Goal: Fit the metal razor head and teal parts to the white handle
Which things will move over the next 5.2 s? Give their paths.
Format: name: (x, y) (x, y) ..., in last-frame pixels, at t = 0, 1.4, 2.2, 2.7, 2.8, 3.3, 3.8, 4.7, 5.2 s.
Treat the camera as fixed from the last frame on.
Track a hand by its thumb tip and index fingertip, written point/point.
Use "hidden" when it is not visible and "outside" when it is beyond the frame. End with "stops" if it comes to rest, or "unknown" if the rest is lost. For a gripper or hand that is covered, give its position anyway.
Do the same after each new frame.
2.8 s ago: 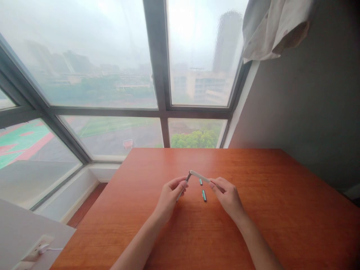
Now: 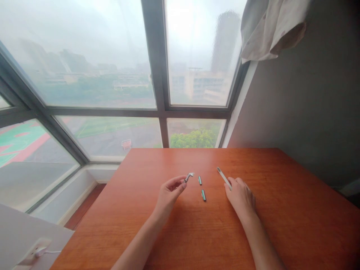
metal razor handle: (186, 179) (188, 183) (189, 184) (192, 186) (195, 188) (197, 190) stops
teal razor cartridge: (204, 195) (204, 195) (204, 197) (205, 186) stops
left hand: (187, 184)/(187, 178) (189, 188)/(189, 183) (191, 189)/(190, 184) (192, 187)/(197, 189) (194, 190)/(199, 192) (199, 196)/(201, 195) stops
right hand: (227, 185)/(228, 182) (206, 201)/(200, 189) (206, 202)/(205, 200) (208, 190)/(203, 182) (211, 189)/(205, 180) (213, 190)/(207, 179) (212, 192)/(206, 179) stops

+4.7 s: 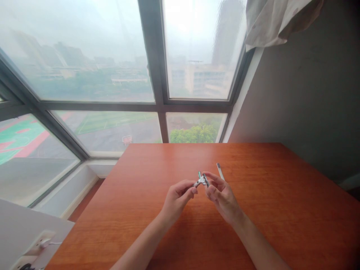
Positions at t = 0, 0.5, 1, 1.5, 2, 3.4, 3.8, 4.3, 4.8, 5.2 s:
metal razor handle: (196, 184) (196, 185) (196, 185) (197, 185) (197, 186) (195, 184) (190, 188) (195, 188) (204, 187) (219, 177)
teal razor cartridge: (206, 181) (206, 181) (206, 181) (206, 182) (205, 182) (203, 179) (197, 175) (189, 171) (200, 167) (214, 165)
left hand: (197, 189)/(200, 190) (197, 189)/(200, 193) (198, 190)/(199, 194) (198, 190)/(199, 197) (196, 190)/(197, 197) (196, 189)/(199, 190) (193, 185)/(197, 181) (191, 182)/(195, 179) (198, 187)/(199, 182) (199, 189)/(199, 187)
right hand: (210, 186)/(203, 174) (210, 187)/(204, 176) (210, 188)/(204, 176) (209, 189)/(203, 176) (206, 189)/(202, 177) (205, 186)/(202, 175) (203, 184)/(201, 174) (195, 189)/(193, 190) (203, 183)/(203, 186) (219, 176)/(221, 182)

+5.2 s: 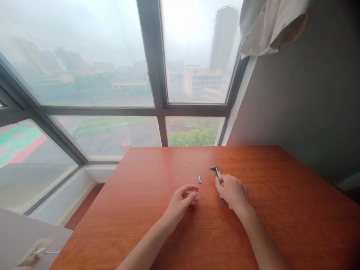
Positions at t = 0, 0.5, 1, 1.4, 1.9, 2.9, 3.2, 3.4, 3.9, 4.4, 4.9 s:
teal razor cartridge: (199, 179) (199, 179) (199, 179) (199, 179) (200, 179) (234, 192) (234, 193) stops
right hand: (219, 179)/(221, 185) (218, 181)/(221, 185) (218, 181)/(221, 184) (215, 182)/(213, 178) (203, 183)/(202, 182) (238, 198)/(231, 189) (238, 199)/(230, 189) (236, 199)/(229, 190) (217, 188)/(213, 188) (194, 186)/(193, 194) (195, 187)/(194, 196)

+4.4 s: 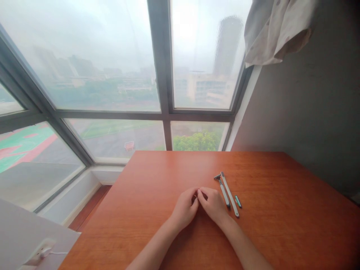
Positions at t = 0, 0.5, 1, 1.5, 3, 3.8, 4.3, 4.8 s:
left hand: (199, 198)/(206, 193) (199, 198)/(205, 198) (198, 198)/(202, 199) stops

